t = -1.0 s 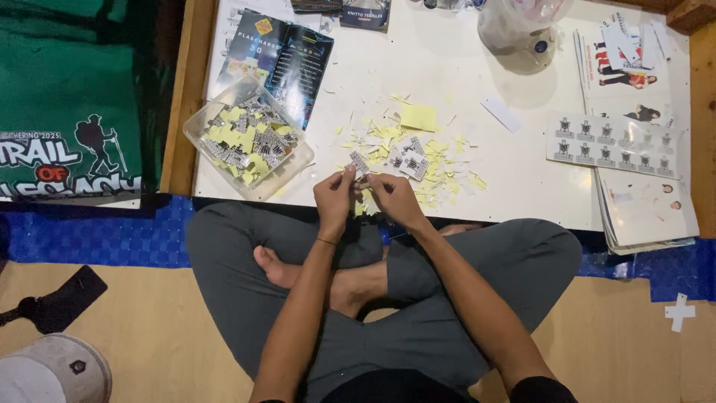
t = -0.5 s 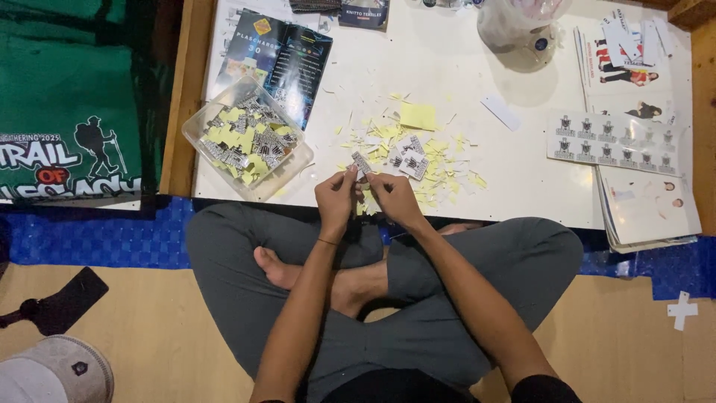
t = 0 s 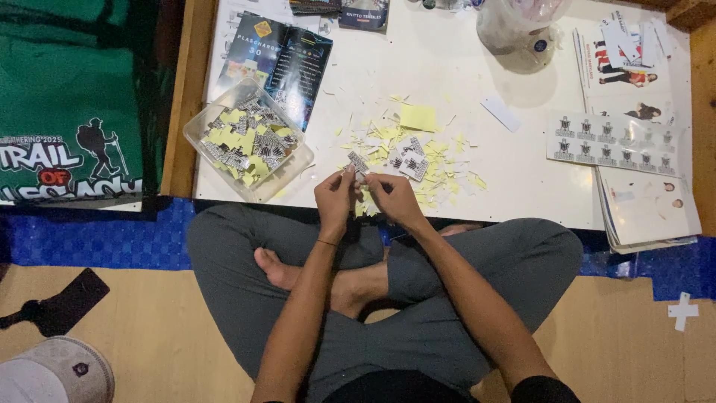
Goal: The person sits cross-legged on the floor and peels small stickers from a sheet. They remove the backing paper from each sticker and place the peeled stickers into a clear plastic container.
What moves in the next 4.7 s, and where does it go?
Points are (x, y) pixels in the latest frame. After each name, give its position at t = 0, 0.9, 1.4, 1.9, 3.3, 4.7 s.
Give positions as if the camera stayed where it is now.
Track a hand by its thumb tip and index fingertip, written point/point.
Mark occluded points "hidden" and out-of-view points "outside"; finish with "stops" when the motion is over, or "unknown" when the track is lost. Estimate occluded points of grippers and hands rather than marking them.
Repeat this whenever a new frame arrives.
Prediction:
small black-and-white printed sticker: (358, 165) (360, 176) (366, 182) stops
left hand: (349, 169)/(355, 177) (360, 176)/(355, 169) (366, 179)/(364, 181) (370, 184)/(365, 176) (367, 174)/(365, 174) (368, 174)/(364, 172)
right hand: (367, 177)/(368, 196) (375, 172)/(362, 176) (373, 170)/(360, 165) (379, 170)/(367, 166) (376, 169)/(365, 165) (375, 167)/(369, 185)

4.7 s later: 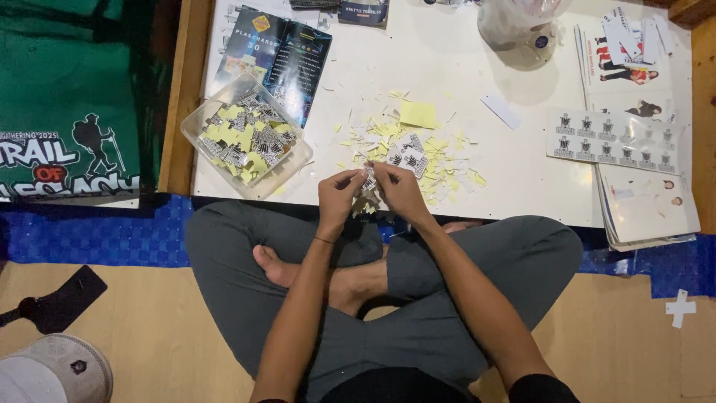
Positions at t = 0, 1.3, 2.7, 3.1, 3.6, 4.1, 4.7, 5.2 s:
small black-and-white printed sticker: (368, 181) (356, 169) (357, 166) (357, 164) (357, 165) stops
left hand: (368, 173)/(364, 171) (356, 170)/(357, 176) (358, 167)/(360, 176) (358, 167)/(360, 177) (358, 167)/(361, 179) (358, 168)/(361, 176) (362, 168)/(362, 186) (363, 170)/(363, 186)

